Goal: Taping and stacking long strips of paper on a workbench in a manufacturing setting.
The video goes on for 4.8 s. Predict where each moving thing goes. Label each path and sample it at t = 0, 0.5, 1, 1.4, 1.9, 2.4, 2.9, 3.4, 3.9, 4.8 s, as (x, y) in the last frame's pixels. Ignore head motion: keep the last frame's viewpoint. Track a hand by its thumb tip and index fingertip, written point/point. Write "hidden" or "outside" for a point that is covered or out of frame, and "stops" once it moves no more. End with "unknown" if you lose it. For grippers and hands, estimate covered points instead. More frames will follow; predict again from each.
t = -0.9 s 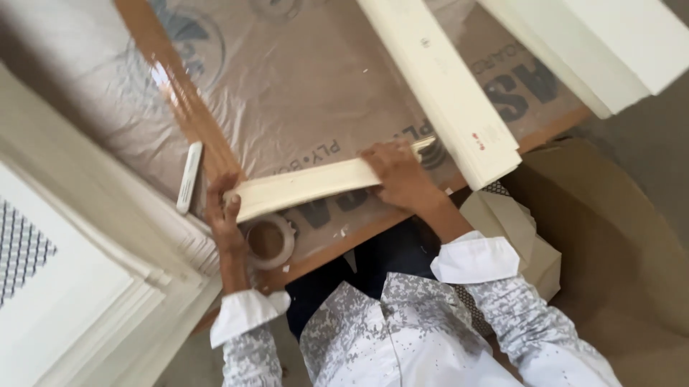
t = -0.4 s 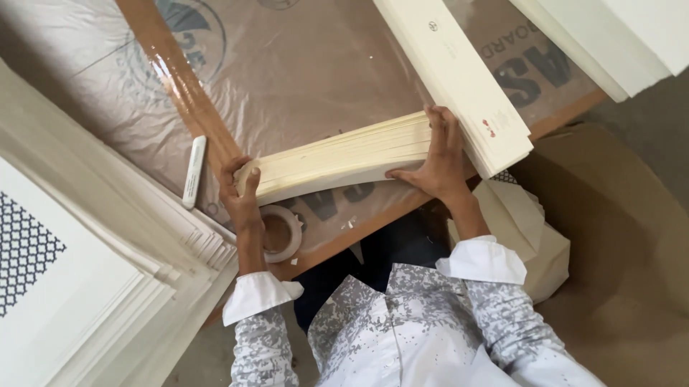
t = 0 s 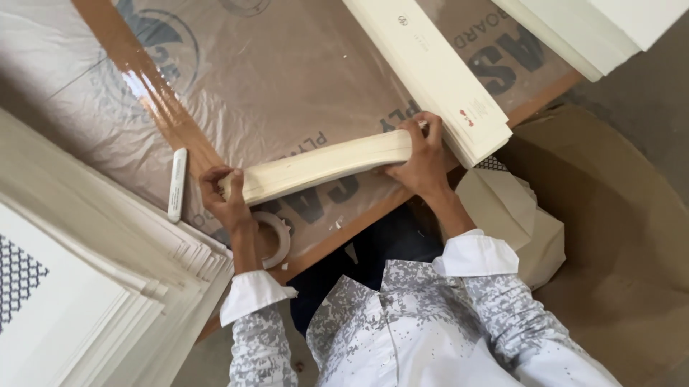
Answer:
thick bundle of cream paper strips: (327, 163) (323, 157) (323, 156) (337, 155) (335, 149) (321, 154) (319, 157) (322, 156) (328, 158) (332, 158)
left hand: (239, 171)/(226, 170) (228, 176)/(223, 148) (212, 185)/(221, 153) (265, 169)/(252, 162) (288, 161)/(255, 142) (321, 145)/(303, 138) (320, 150)/(300, 134) (319, 173)/(294, 139) (268, 197)/(244, 163) (268, 196)/(250, 155)
right hand: (376, 172)/(398, 124) (382, 169)/(403, 124) (460, 138)/(422, 116) (428, 146)/(429, 116) (409, 157)/(427, 138) (405, 166)/(415, 142) (407, 165)/(418, 142) (397, 171)/(430, 110) (392, 167)/(411, 120) (398, 189)/(424, 154)

